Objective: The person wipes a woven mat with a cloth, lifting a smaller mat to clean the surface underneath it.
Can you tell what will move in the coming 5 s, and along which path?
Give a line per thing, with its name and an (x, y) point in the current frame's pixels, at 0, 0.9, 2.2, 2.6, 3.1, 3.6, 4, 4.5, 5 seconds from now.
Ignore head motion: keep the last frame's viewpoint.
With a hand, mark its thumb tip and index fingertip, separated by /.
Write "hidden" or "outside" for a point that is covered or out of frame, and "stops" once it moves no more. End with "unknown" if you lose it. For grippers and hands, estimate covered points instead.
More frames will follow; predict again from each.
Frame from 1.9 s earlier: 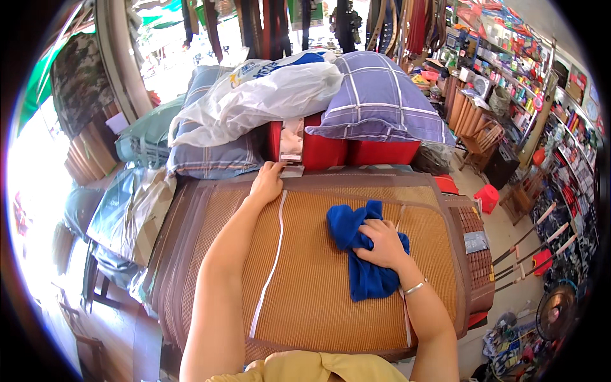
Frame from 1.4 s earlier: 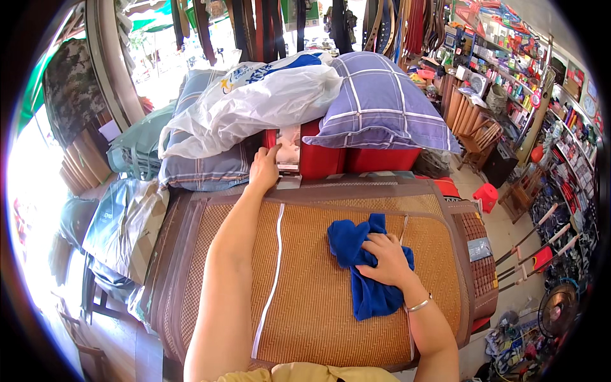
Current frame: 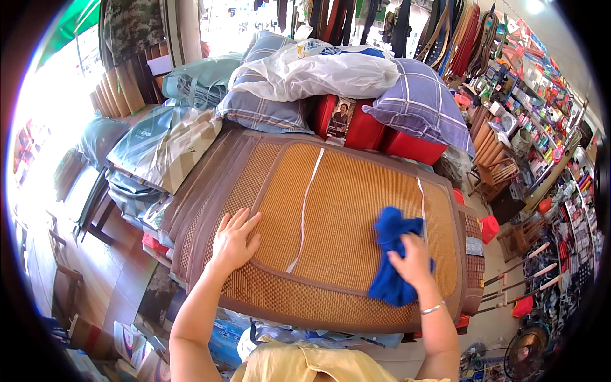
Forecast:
blue cloth: (397, 256) (421, 290) (427, 304) (339, 284) (407, 295) (305, 279) (299, 276) (316, 225) (300, 247)
left hand: (257, 237)/(257, 213) (262, 243)/(264, 218) (285, 261)/(292, 238) (282, 254)/(281, 230) (275, 291)/(276, 254) (275, 285)/(262, 246) (313, 316)/(323, 305) (301, 289)/(308, 272) (300, 291)/(306, 283)
right hand: (390, 254)/(400, 237) (414, 292)/(429, 279) (416, 307)/(434, 299) (315, 299)/(330, 284) (390, 297)/(404, 286) (300, 293)/(300, 272) (306, 289)/(293, 271) (312, 225)/(309, 209) (303, 255)/(290, 235)

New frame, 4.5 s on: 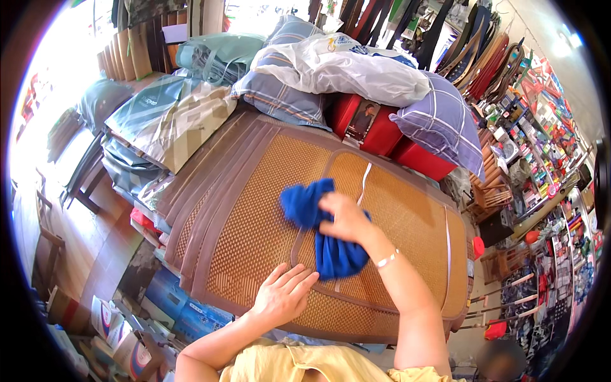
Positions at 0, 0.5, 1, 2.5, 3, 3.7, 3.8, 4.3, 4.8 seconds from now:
blue cloth: (326, 227) (307, 249) (323, 204) (310, 208) (420, 214) (458, 290) (468, 287) (452, 276) (408, 280)
small bamboo mat with white straps: (399, 237) (399, 237) (399, 237) (399, 237) (399, 237) (398, 271) (373, 281) (204, 99) (180, 151)
left hand: (305, 292)/(314, 276) (302, 294)/(310, 286) (305, 293)/(312, 283) (298, 314)/(307, 307) (294, 310)/(305, 305) (283, 285)/(297, 278) (252, 255)/(261, 245) (92, 21)/(89, 19) (143, 124)/(137, 104)
right hand: (321, 227)/(320, 209) (309, 257)/(298, 235) (311, 204)/(316, 187) (301, 203)/(309, 188) (421, 207)/(431, 200) (466, 281)/(470, 277) (472, 282)/(470, 278) (467, 269)/(469, 262) (419, 274)/(428, 264)

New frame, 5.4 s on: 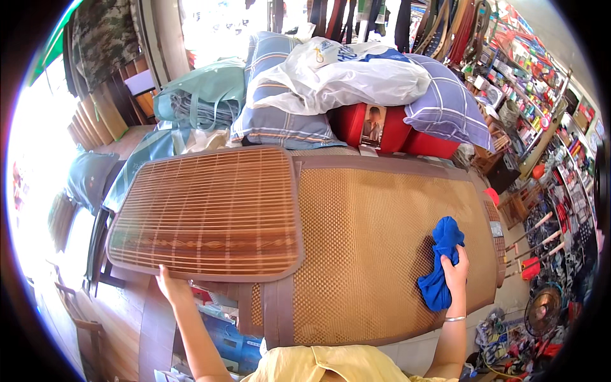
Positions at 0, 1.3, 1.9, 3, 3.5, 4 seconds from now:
blue cloth: (440, 264) (455, 242) (381, 263) (384, 181) (464, 194) (391, 253)
small bamboo mat with white straps: (210, 214) (185, 196) stops
left hand: (160, 264)/(158, 258) (336, 234)/(322, 210) (352, 221)/(345, 198) (339, 225)/(330, 199) stops
right hand: (443, 257)/(453, 245) (455, 236)/(460, 223) (375, 270)/(376, 251) (377, 176)/(381, 167) (461, 189)/(469, 182) (387, 264)/(382, 242)

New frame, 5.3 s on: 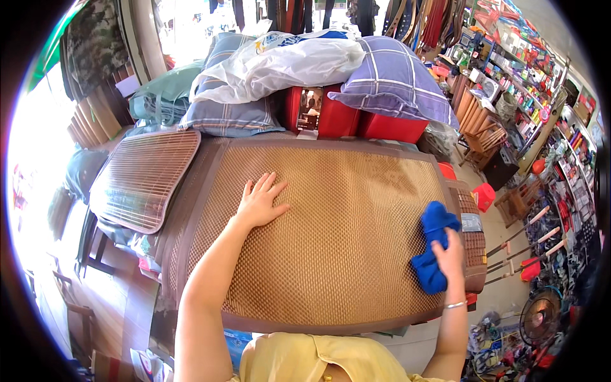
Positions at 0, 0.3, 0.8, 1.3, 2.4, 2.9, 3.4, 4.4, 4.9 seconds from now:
blue cloth: (434, 246) (435, 237) (362, 263) (402, 238) (323, 292) (436, 280) (426, 295) (425, 259) (454, 258)
large woven mat with brown border: (323, 233) (323, 233) (323, 233) (303, 233) stops
left hand: (288, 208)/(283, 181) (294, 204)/(291, 183) (305, 204)/(301, 182) (269, 190)/(262, 171) (333, 218)/(330, 193) unknown
right hand: (435, 243)/(445, 228) (430, 230)/(440, 216) (358, 269)/(363, 244) (397, 234)/(407, 210) (318, 311)/(314, 289) (428, 284)/(446, 272) (414, 307)/(430, 293) (419, 262)/(426, 244) (454, 253)/(463, 238)

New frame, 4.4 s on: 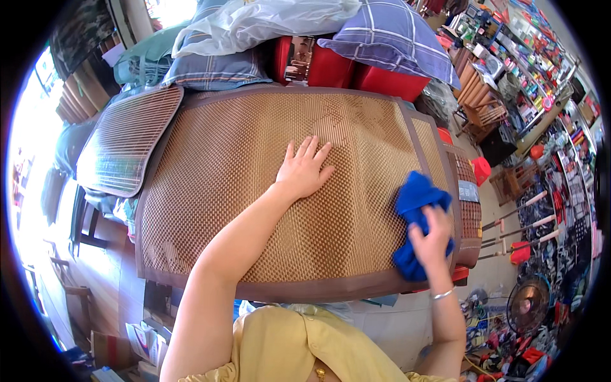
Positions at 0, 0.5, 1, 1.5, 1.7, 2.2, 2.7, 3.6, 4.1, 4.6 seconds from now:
blue cloth: (420, 224) (450, 226) (363, 227) (364, 242) (330, 260) (413, 199) (441, 191) (418, 166) (353, 165) (405, 143)
left hand: (330, 169)/(326, 142) (337, 171)/(332, 145) (332, 172)/(328, 144) (338, 184)/(338, 156) (340, 199)/(343, 169) (345, 199)/(347, 167) (350, 200)/(352, 168) unknown
right hand: (413, 227)/(422, 207) (450, 221)/(460, 206) (366, 237)/(366, 213) (360, 258)/(358, 234) (340, 274)/(332, 252) (407, 197)/(414, 180) (439, 185)/(449, 172) (417, 159)/(428, 148) (348, 164)/(350, 143) (399, 135)/(406, 123)

